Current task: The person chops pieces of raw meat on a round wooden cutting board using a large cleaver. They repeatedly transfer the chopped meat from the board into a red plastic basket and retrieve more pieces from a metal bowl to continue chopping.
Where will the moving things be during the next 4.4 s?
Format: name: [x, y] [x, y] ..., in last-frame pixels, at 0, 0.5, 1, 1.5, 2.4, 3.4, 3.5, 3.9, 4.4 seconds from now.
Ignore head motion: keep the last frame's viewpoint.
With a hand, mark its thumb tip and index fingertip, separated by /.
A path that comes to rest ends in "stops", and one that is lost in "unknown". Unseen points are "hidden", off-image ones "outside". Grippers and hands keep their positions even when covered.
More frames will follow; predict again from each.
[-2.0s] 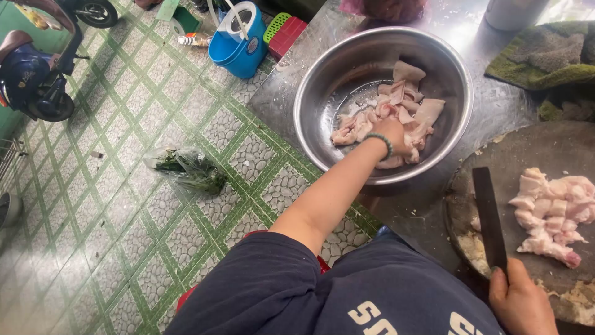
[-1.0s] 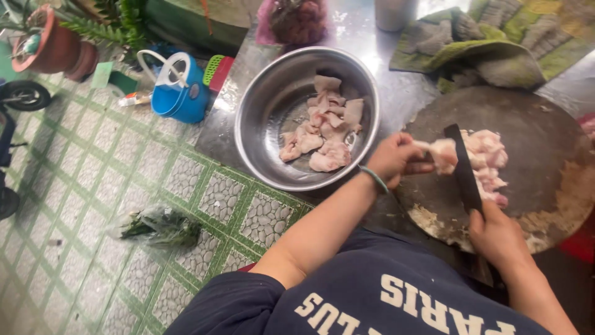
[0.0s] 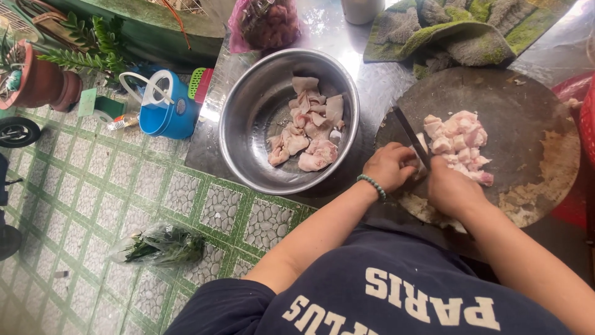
large dark cleaver: [416, 144] [422, 170] [420, 168] [414, 172] [483, 142] [517, 170] [520, 172] [450, 168] [428, 165]
small strip of raw meat: [419, 158] [416, 175] [411, 164] [414, 165] [410, 153] [421, 153] [419, 149] [422, 155] [415, 160]
left hand: [412, 169]/[412, 157] [408, 174]/[410, 164] [402, 167]/[401, 158] [399, 168]/[395, 156] [412, 166]/[402, 153] [425, 158]/[436, 141] [422, 158]/[419, 143] [419, 177]/[408, 143] [415, 169]/[415, 154]
right hand: [435, 182]/[438, 173] [448, 212]/[451, 211] [438, 211]/[443, 203] [437, 209]/[441, 206] [478, 181]/[480, 166] [505, 211]/[503, 206] [509, 214]/[507, 207] [466, 211]/[469, 188] [445, 206]/[449, 202]

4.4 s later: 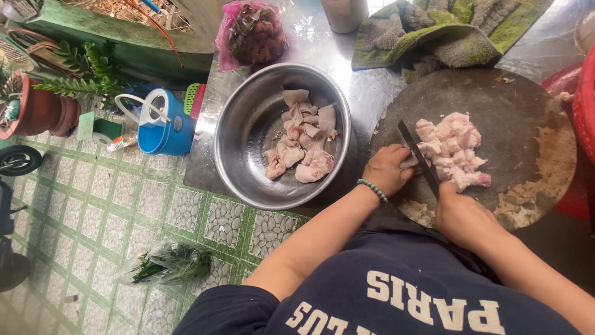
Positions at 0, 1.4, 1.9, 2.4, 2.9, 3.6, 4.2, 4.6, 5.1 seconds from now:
large dark cleaver: [424, 165] [404, 148] [415, 173] [395, 149] [443, 154] [437, 160] [438, 161] [434, 155] [427, 180]
small strip of raw meat: [411, 161] [402, 163] [407, 161] [405, 159] [401, 171] hidden hidden hidden hidden
flat piece of raw meat: [326, 118] [326, 118] [326, 118] [326, 118] [326, 118] [336, 128] [337, 127] [401, 145] [410, 162]
left hand: [411, 170]/[410, 155] [402, 168]/[400, 152] [405, 175]/[400, 162] [408, 174]/[401, 166] [372, 147]/[380, 130] [334, 130]/[331, 115] [336, 136]/[337, 131] [404, 153]/[396, 140] [403, 161]/[396, 148]
right hand: [445, 204]/[449, 200] [424, 185]/[427, 178] [449, 215]/[445, 195] [420, 187]/[425, 178] [454, 197]/[458, 181] [454, 200]/[460, 191] [456, 199]/[460, 186] [452, 193]/[456, 182] [454, 220]/[454, 206]

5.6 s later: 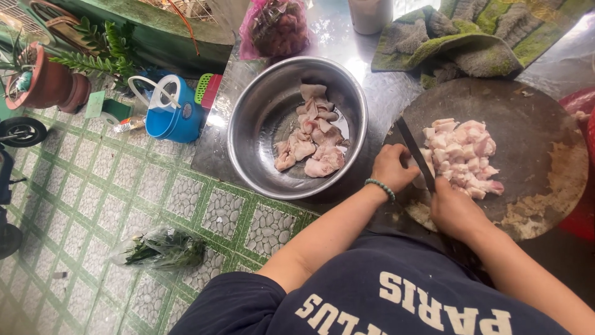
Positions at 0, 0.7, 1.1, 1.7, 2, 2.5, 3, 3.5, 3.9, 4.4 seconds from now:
large dark cleaver: [419, 160] [458, 177] [429, 182] [430, 160] [417, 152] [424, 175] [424, 179] [426, 148] [486, 191] [524, 195]
flat piece of raw meat: [420, 166] [416, 161] [409, 161] [421, 165] [416, 167] [417, 175] [413, 178] [429, 178] hidden hidden
left hand: [415, 169]/[406, 157] [405, 169]/[412, 147] [401, 172]/[399, 152] [417, 175]/[413, 153] [417, 179]/[415, 160] [412, 183]/[410, 165] [412, 181]/[406, 167] [419, 169]/[418, 159] [453, 185]/[479, 170] [445, 184]/[437, 110]
right hand: [435, 195]/[440, 192] [470, 219]/[474, 210] [454, 222]/[455, 217] [449, 199]/[453, 190] [432, 187]/[436, 176] [447, 220]/[449, 210] [453, 223]/[454, 217] [445, 187]/[450, 169] [485, 215]/[528, 169] [528, 233]/[522, 243]

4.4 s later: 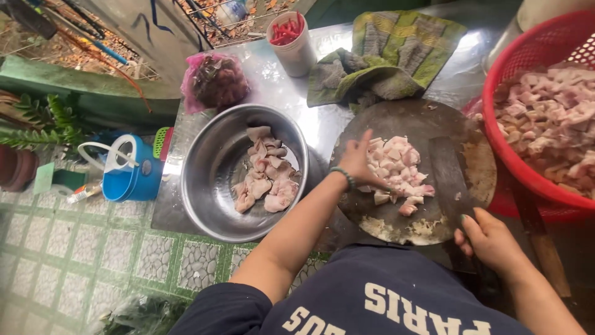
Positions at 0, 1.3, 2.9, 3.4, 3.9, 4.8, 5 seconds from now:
large dark cleaver: [451, 186] outside [418, 212] hidden hidden [436, 166] [432, 164]
pile of chopped raw meat: [397, 170] outside hidden hidden hidden hidden hidden
handful of chopped meat: hidden [417, 187] [400, 183] hidden hidden hidden hidden
large piece of raw meat: hidden hidden [260, 160] [260, 160] [257, 157] [262, 144] [269, 135]
left hand: [388, 190]/[367, 129] [573, 74]/[568, 44] [411, 202]/[392, 170] [524, 117]/[515, 81] [293, 151]/[296, 143] [244, 144]/[242, 140] [251, 136]/[254, 132]
right hand: [463, 218]/[461, 227] outside [431, 236]/[431, 247] unknown

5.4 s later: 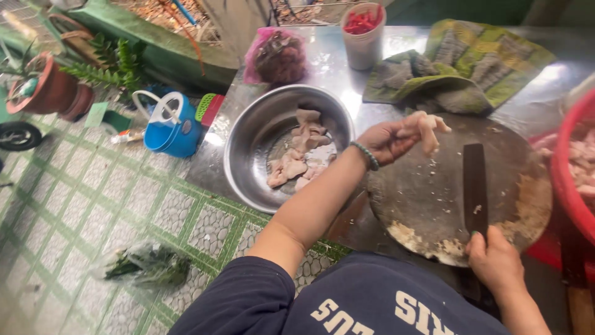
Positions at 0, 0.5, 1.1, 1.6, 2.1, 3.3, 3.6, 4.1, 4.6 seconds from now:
large dark cleaver: [475, 195] [473, 195] [419, 180] [434, 213] [407, 178] [390, 161] [421, 207] [490, 251] [506, 246]
large piece of raw meat: [423, 128] [422, 182] [418, 187] [419, 184] [419, 186] [422, 184] [424, 186] [435, 193] [449, 189]
left hand: [409, 123]/[421, 124] [413, 177]/[403, 167] [405, 185]/[407, 171] [404, 180]/[403, 169] [396, 183]/[398, 175] [394, 187]/[395, 176] [391, 182]/[384, 172] [443, 189]/[422, 157] [452, 201]/[454, 155]
right hand: [475, 236]/[477, 244] [478, 240]/[483, 233] [434, 220]/[439, 216] [450, 249]/[452, 255] [422, 220]/[426, 215] [406, 199]/[409, 188] [438, 242]/[442, 241] [489, 297]/[491, 296] [508, 295]/[510, 294]

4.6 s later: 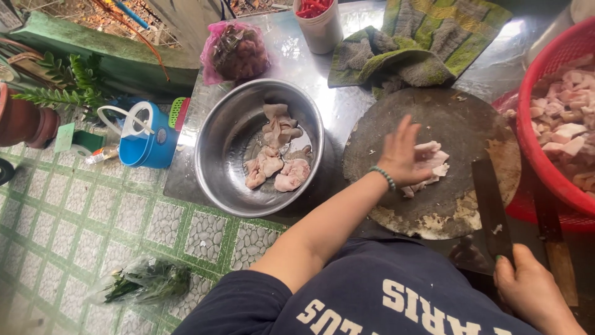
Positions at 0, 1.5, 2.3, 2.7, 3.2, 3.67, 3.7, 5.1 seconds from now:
large dark cleaver: [492, 214] [435, 158] [410, 136] [417, 156] [413, 168] [406, 157] [407, 163] [396, 180]
large piece of raw meat: [428, 166] [432, 159] [425, 157] [422, 160] [423, 161] [418, 160] stops
left hand: [431, 180]/[426, 131] [420, 163]/[420, 150] [409, 169]/[409, 154] [406, 167]/[405, 148] [403, 173]/[399, 157] [396, 169]/[394, 155] [394, 169]/[392, 152] [380, 181]/[378, 175]
right hand: [500, 262]/[502, 261] [456, 201]/[458, 192] [423, 180]/[429, 172] [432, 194]/[437, 188] [439, 210]/[441, 203] [422, 198]/[429, 191] [425, 202]/[431, 196] [428, 215]/[431, 210]

